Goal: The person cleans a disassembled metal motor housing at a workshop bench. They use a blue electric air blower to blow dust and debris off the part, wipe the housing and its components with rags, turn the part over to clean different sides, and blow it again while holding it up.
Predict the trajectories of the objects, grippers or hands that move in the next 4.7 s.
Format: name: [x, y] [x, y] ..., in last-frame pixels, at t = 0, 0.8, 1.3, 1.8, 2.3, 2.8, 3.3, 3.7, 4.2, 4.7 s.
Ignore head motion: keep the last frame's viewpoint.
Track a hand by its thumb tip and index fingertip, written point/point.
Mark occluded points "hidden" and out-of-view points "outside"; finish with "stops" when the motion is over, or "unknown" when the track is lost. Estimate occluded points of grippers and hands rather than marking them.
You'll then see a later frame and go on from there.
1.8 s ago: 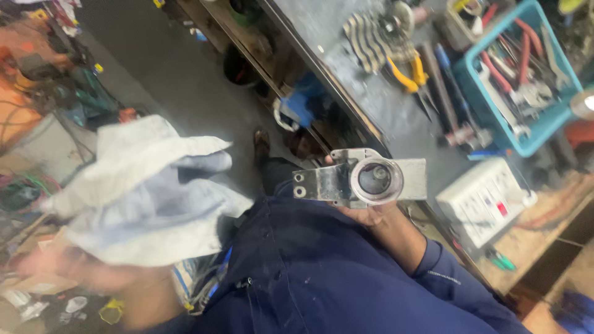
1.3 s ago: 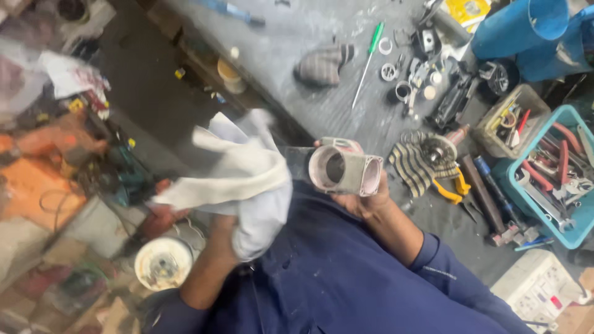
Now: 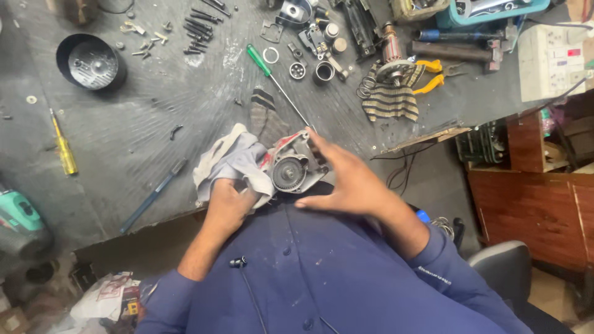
silver metal gear housing: [295, 167] [295, 162] [313, 143] [303, 133] [303, 133] [303, 133] [304, 138] [314, 125] [311, 126] [306, 141]
large light grey cloth: [234, 165] [203, 146] [141, 168] [209, 182] [402, 170] [499, 68] [514, 66] stops
dark grey striped rag: [267, 119] [267, 119] [267, 119] [267, 119] [267, 119] [254, 118] [194, 113] [236, 131] [238, 128] [241, 133]
left hand: [259, 178]/[259, 156] [219, 162]/[210, 130] [172, 131]/[165, 108] [232, 165]/[243, 153] [397, 189]/[416, 166] [248, 141]/[239, 131] [180, 138]/[177, 140] [216, 145]/[207, 141] [205, 110]/[192, 112] [245, 147]/[236, 135]
right hand: [300, 204]/[310, 127] [293, 181]/[320, 136] [312, 169]/[331, 122] [325, 217]/[388, 157] [446, 137]/[444, 134] [454, 92]/[490, 65] [294, 161]/[319, 108] [305, 155]/[338, 95] [304, 155]/[330, 100] [299, 163]/[327, 120]

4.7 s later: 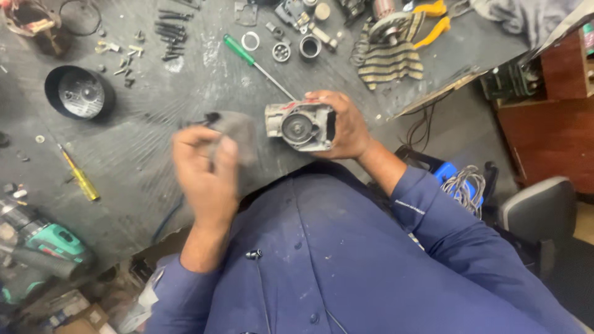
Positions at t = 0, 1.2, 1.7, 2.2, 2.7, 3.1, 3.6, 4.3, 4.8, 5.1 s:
silver metal gear housing: [303, 126] [320, 122] [322, 123] [323, 123] [319, 119] [319, 117] [318, 115] [323, 115] [321, 113] [325, 110]
dark grey striped rag: [232, 135] [298, 131] [298, 135] [313, 132] [301, 131] [297, 129] [297, 126] [305, 127] [292, 121] [283, 125]
green-handled screwdriver: [259, 68] [259, 68] [249, 65] [272, 53] [230, 111] [301, 148] [317, 137] [304, 142] [308, 139] [310, 138]
left hand: [239, 147]/[228, 137] [230, 48]/[212, 47] [209, 49]/[202, 30] [274, 63]/[252, 45] [258, 100]/[239, 94] [312, 133]/[306, 132] [316, 130]/[320, 123] [307, 131]/[273, 132] [309, 142]/[318, 143] [329, 125]/[326, 141]
right hand: [304, 146]/[322, 98] [308, 136]/[305, 96] [308, 138]/[309, 95] [314, 136]/[312, 100] [312, 139]/[306, 95] [313, 141]/[306, 98] [314, 149]/[307, 88] [317, 146]/[311, 114] [313, 144]/[311, 114] [315, 146]/[320, 88]

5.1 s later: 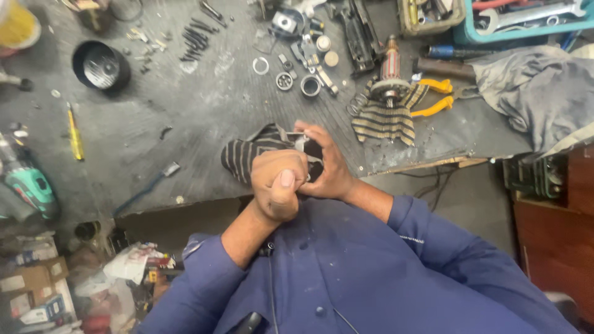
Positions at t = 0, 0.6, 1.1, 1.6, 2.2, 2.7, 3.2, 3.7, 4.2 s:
silver metal gear housing: [301, 151] [297, 157] [278, 156] [277, 157] [279, 168] [296, 172] [302, 168] [278, 154] [251, 148]
dark grey striped rag: [258, 153] [254, 149] [227, 147] [215, 123] [219, 125] [256, 161] [279, 145] [231, 137] [229, 140]
green-handled screwdriver: [274, 172] [283, 170] [191, 168] [213, 184] [189, 166] [180, 169] stops
left hand: [286, 167]/[287, 181] [290, 169]/[290, 155] [204, 141]/[197, 135] [241, 162]/[228, 151] [226, 154]/[210, 133] [267, 191]/[257, 179] [288, 171]/[291, 164] [207, 174]/[219, 162] [216, 168]/[209, 160]
right hand: [291, 180]/[306, 130] [289, 181]/[300, 123] [287, 182]/[295, 125] [286, 184]/[295, 126] [283, 201]/[301, 166] [282, 196]/[305, 159] [285, 191]/[307, 151] [287, 185]/[315, 131] [283, 158]/[300, 136]

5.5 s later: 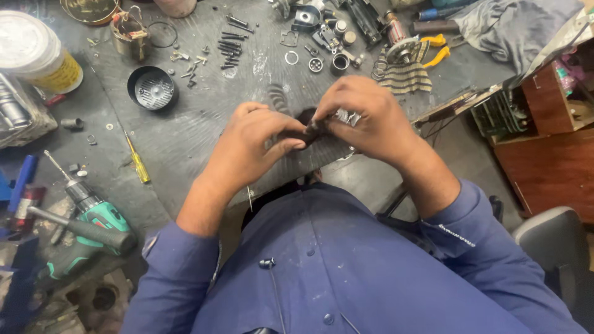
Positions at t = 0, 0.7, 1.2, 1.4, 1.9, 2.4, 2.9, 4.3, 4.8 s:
silver metal gear housing: [345, 119] [345, 119] [331, 117] [343, 118] [398, 93] [422, 94] [416, 105] hidden hidden
dark grey striped rag: [297, 121] [298, 149] [263, 147] [260, 104] [276, 110] [291, 100] [300, 113] hidden hidden
left hand: [302, 147]/[300, 128] [287, 163]/[283, 132] [255, 135]/[242, 130] [271, 135]/[257, 115] [274, 153]/[266, 129] [291, 108]/[284, 98] [294, 117]/[279, 116] unknown
right hand: [327, 124]/[322, 116] [321, 133]/[322, 124] [329, 139]/[323, 97] [343, 137]/[340, 106] [372, 128]/[383, 93] [376, 136]/[388, 95] [371, 142]/[377, 107] [357, 120]/[346, 98] [373, 110]/[364, 89]

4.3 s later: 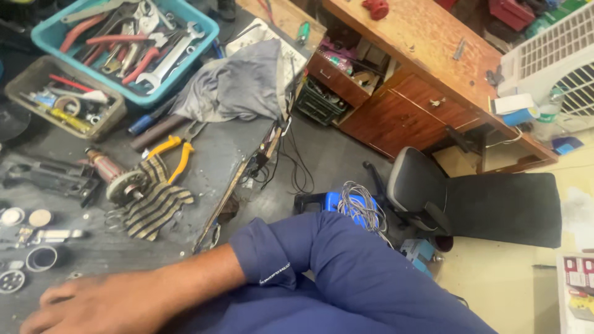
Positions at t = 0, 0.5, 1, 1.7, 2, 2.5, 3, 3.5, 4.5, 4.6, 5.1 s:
silver metal gear housing: hidden hidden [99, 295] outside outside outside [107, 319] [103, 322] [100, 286] [99, 287] [85, 316]
right hand: outside [93, 311]/[56, 304] [113, 316]/[75, 283] outside outside outside outside/[91, 301] [122, 330]/[74, 306] [117, 298]/[85, 265] [118, 298]/[85, 267] outside/[58, 295]

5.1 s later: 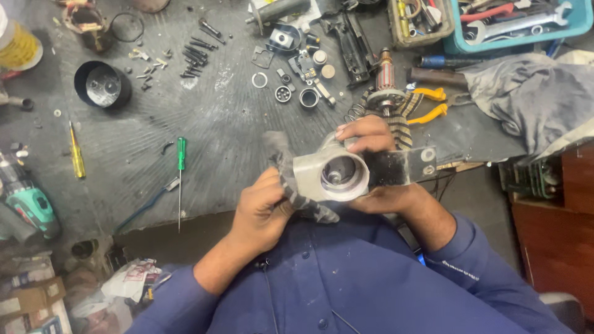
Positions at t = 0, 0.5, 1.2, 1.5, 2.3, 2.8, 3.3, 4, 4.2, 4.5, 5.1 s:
silver metal gear housing: [342, 173] [304, 178] [246, 165] [237, 205] [274, 202] [275, 203] [314, 176] [335, 172] [338, 175] [327, 176] [312, 163]
dark grey striped rag: [292, 181] [271, 204] [244, 201] [216, 237] [132, 163] [264, 184] [294, 181] [110, 180] [289, 173] [251, 164] [250, 160]
left hand: [301, 202]/[298, 195] [237, 184]/[244, 164] [231, 212]/[220, 156] [203, 233]/[222, 218] [68, 132]/[98, 121] [247, 187]/[239, 158] [277, 179]/[273, 174] [182, 158]/[169, 155] [246, 195]/[255, 177] [220, 170]/[234, 138] [258, 188]/[263, 156]
right hand: [327, 190]/[352, 148] [309, 185]/[308, 159] [252, 182]/[255, 156] [231, 221]/[230, 188] [250, 207]/[285, 184] [252, 212]/[257, 183] [285, 219]/[282, 190] [322, 191]/[342, 151] [316, 191]/[339, 153] [314, 191]/[335, 156] [304, 189]/[323, 130]

